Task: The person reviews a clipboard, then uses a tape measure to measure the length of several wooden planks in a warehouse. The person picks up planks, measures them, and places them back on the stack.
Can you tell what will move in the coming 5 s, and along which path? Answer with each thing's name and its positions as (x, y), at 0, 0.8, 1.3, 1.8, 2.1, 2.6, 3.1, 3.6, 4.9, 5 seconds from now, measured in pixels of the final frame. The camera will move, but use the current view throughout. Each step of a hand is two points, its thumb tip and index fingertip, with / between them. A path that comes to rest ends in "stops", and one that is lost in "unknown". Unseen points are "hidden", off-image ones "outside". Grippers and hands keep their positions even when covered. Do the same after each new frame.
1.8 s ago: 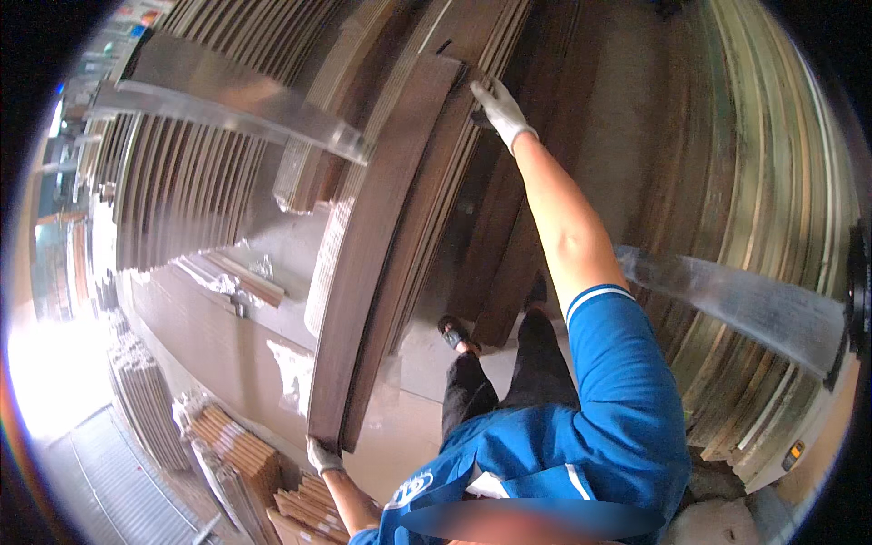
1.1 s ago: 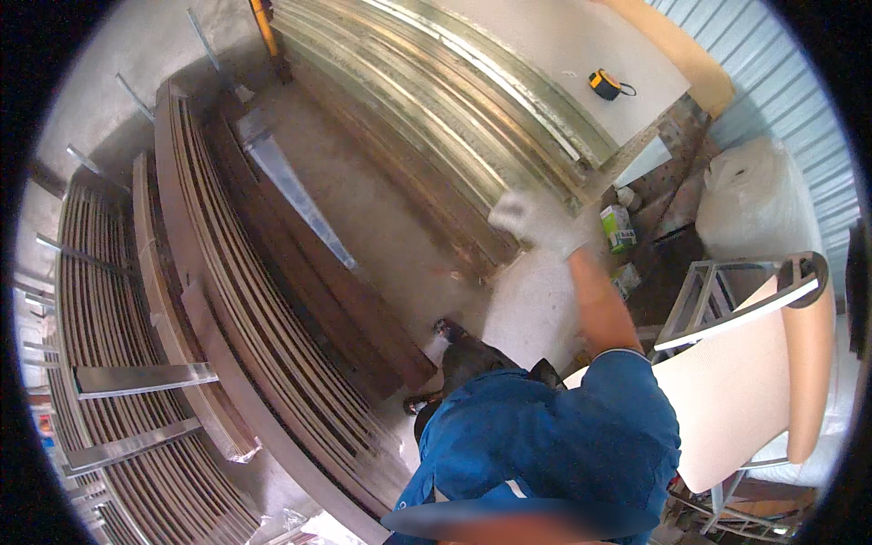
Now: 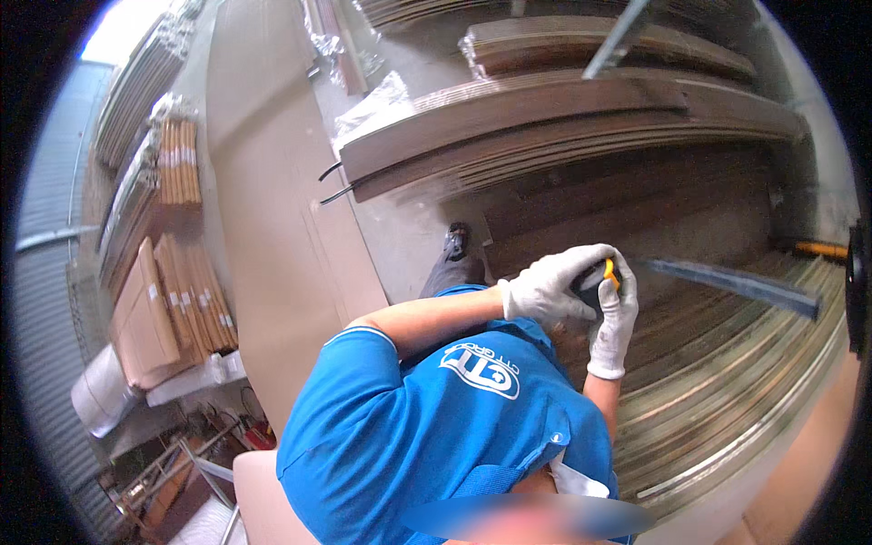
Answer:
yellow and black tape measure: (599, 282) (445, 149) (401, 147) (434, 156) (467, 163) (495, 151) (518, 181) (518, 195) (523, 170) (513, 169)
left hand: (593, 315)/(614, 259) (458, 171)/(443, 131) (414, 170)/(414, 129) (413, 137)/(459, 136) (453, 141)/(488, 151) (477, 143)/(517, 160) (534, 212)/(529, 167) (520, 228)/(543, 185) (545, 160)/(534, 160) (535, 158)/(525, 160)
right hand: (608, 280)/(612, 254) (449, 154)/(463, 134) (410, 156)/(427, 126) (459, 164)/(477, 120) (503, 156)/(516, 129) (525, 169)/(543, 138) (546, 180)/(556, 184) (546, 191)/(549, 204) (596, 132)/(587, 141) (605, 126)/(597, 134)

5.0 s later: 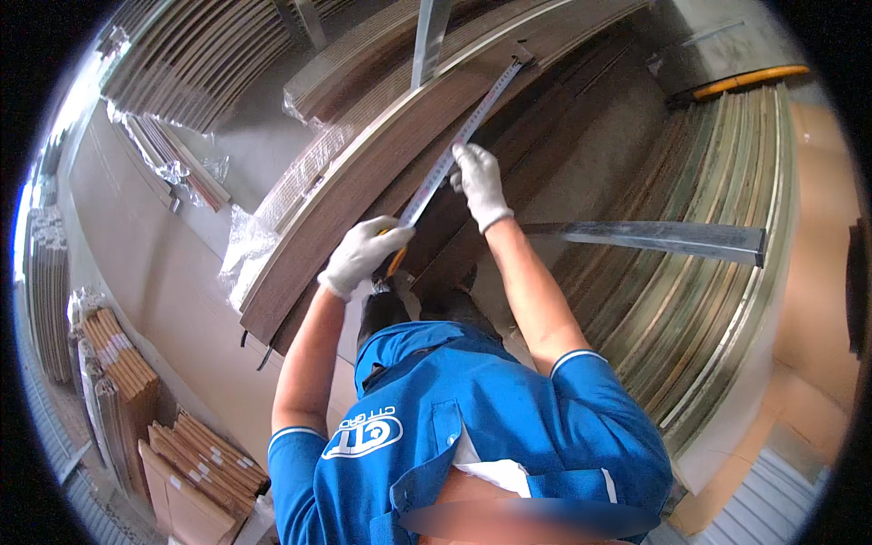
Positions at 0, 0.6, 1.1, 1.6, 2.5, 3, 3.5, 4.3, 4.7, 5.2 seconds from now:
yellow and black tape measure: (391, 253) (270, 348) (261, 336) (266, 333) (284, 339) (265, 343) stops
left hand: (405, 237)/(397, 235) (280, 337)/(281, 333) (272, 319)/(275, 316) (274, 321)/(276, 316) (271, 341)/(270, 333) stops
right hand: (455, 147)/(451, 159) (476, 70)/(474, 78) (474, 76)/(474, 85) (478, 79)/(482, 87) (498, 74)/(503, 81) (478, 102)/(486, 111) (487, 178)/(495, 181) (485, 243)/(492, 244) (488, 245)/(493, 244) (480, 249)/(486, 248)

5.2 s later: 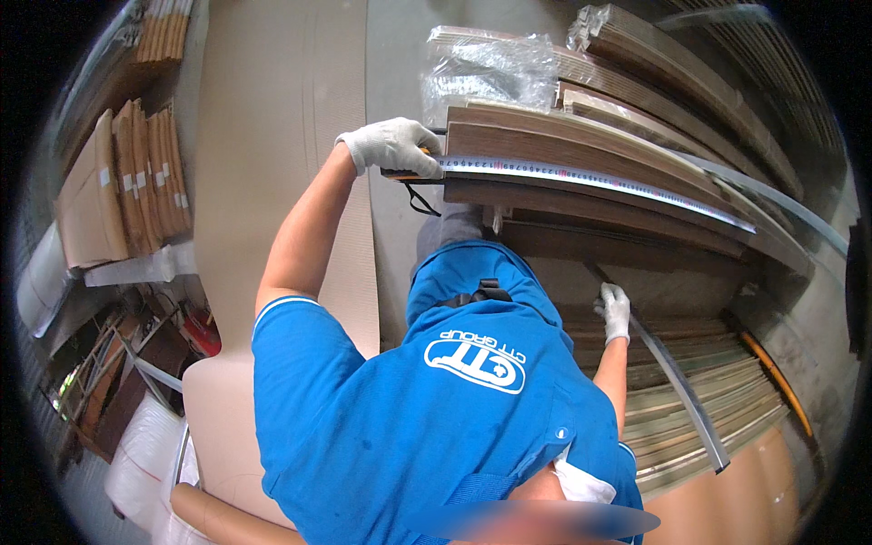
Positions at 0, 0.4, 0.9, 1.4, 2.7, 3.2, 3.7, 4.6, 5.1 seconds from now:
yellow and black tape measure: (410, 165) (416, 163) (434, 194) (418, 168) (425, 175) (488, 194) (523, 211) (436, 189) (390, 179)
left hand: (437, 176)/(430, 159) (435, 179)/(428, 169) (456, 210)/(450, 191) (431, 184)/(426, 174) (447, 195)/(440, 178) (509, 216)/(502, 193) (539, 225)/(537, 194) (461, 194)/(462, 166) (407, 158)/(416, 135)
right hand: (604, 284)/(602, 284) (591, 238)/(586, 231) (615, 191)/(607, 189) (614, 193)/(607, 191) (605, 196)/(593, 194) (633, 201)/(629, 199) (607, 204)/(599, 197) (591, 246)/(586, 239) (614, 203)/(604, 194)

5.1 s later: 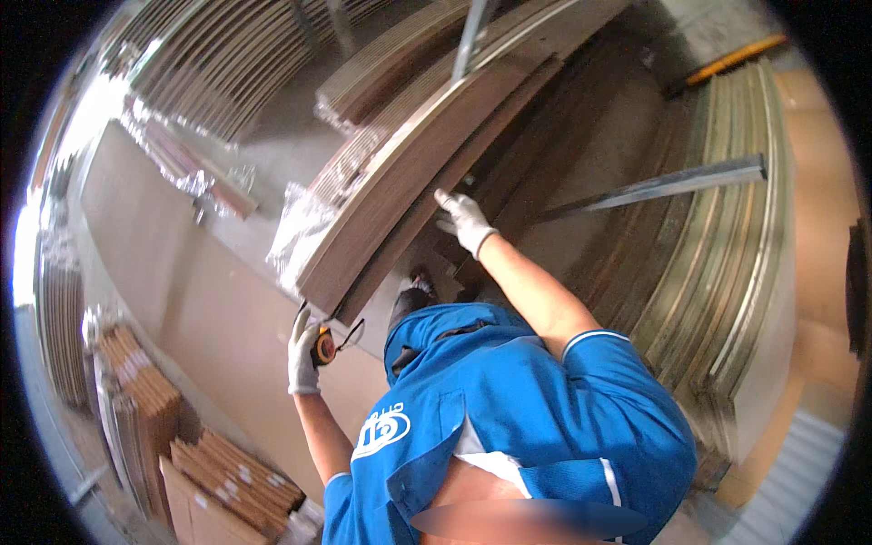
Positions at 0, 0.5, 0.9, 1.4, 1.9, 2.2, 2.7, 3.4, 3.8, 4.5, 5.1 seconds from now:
yellow and black tape measure: (323, 346) (306, 328) (315, 326) (347, 335) (439, 351) (431, 359) (431, 302) (448, 262) (441, 272) (452, 295) (439, 271)
dark brown stepped wooden plank: (420, 177) (433, 155) (437, 154) (497, 155) (527, 226) (514, 223) (496, 194) (496, 182) (494, 185) (492, 177) (494, 170)
dark brown stepped wooden plank: hidden (541, 182) (541, 182) (541, 182) (541, 182) (541, 182) (541, 182) (541, 182) (529, 187) (527, 185) (523, 179)
left hand: (313, 328)/(310, 310) (285, 309)/(303, 307) (290, 309)/(302, 307) (329, 314)/(329, 300) (425, 331)/(419, 325) (417, 340)/(416, 342) (420, 285)/(419, 285) (443, 248)/(439, 249) (434, 261)/(437, 263) (445, 280)/(447, 283) (431, 257)/(435, 259)
right hand: (436, 191)/(439, 192) (424, 182)/(428, 181) (421, 185)/(425, 173) (492, 186)/(488, 167) (534, 235)/(529, 230) (507, 251)/(505, 244) (499, 204)/(495, 198) (502, 186)/(505, 185) (531, 197)/(541, 197) (549, 173)/(557, 178) (483, 166)/(484, 153)

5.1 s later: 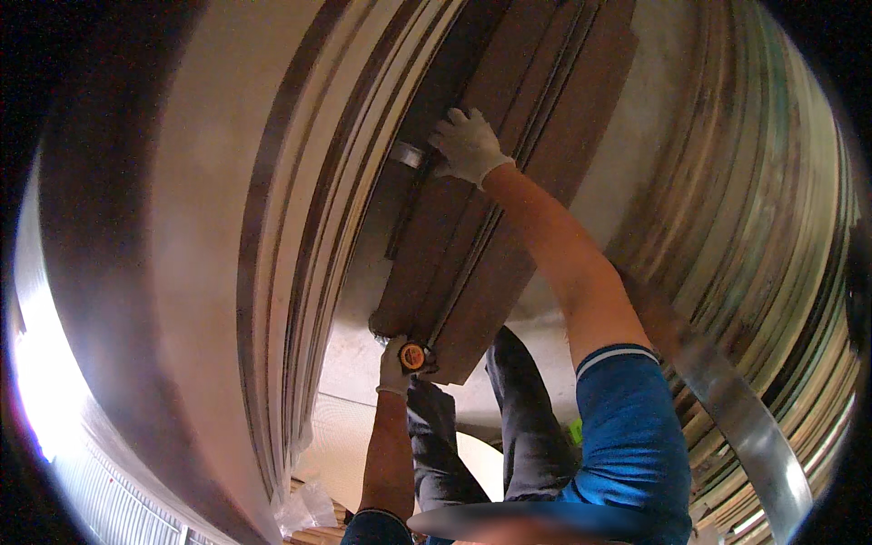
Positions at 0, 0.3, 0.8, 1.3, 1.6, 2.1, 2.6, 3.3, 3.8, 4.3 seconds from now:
yellow and black tape measure: (413, 357) (414, 374) (434, 375) (424, 377) (415, 457) outside (284, 515) outside outside outside
dark brown stepped wooden plank: (529, 211) (529, 211) (538, 204) (519, 210) (531, 250) (342, 395) (279, 315) (308, 295) stops
left hand: (396, 338)/(403, 337) (403, 354)/(412, 355) (417, 359)/(428, 357) (407, 358)/(421, 358) (394, 444)/(407, 438) outside/(289, 541) (259, 511)/(262, 504) outside/(262, 542) outside outside
right hand: (441, 175)/(437, 139) (476, 125)/(499, 98) (582, 151)/(583, 166) (546, 147)/(554, 153) (607, 196)/(599, 179) (490, 385)/(469, 268) (264, 305)/(295, 240) (224, 506)/(240, 482) outside outside

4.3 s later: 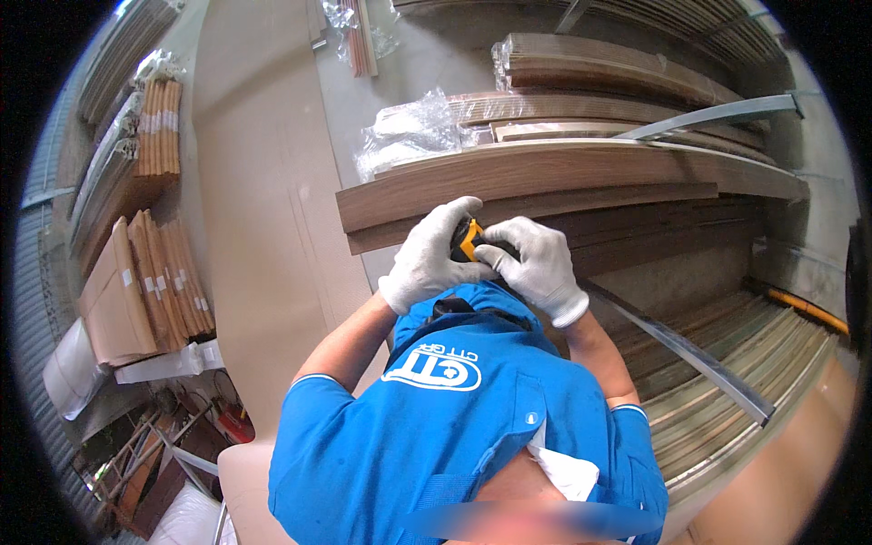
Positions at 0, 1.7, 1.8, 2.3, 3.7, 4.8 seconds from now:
yellow and black tape measure: (470, 240) (481, 232) (441, 220) (407, 220) (323, 229) (323, 225)
left hand: (489, 272)/(475, 200) (490, 256)/(486, 228) (455, 237)/(451, 214) (429, 233)/(423, 204) (330, 238)/(337, 220) (333, 235)/(340, 220)
right hand: (483, 253)/(490, 230) (616, 188)/(597, 196) (646, 170)/(629, 173) (665, 153)/(650, 155) (657, 160)/(654, 173) (627, 207)/(624, 216)

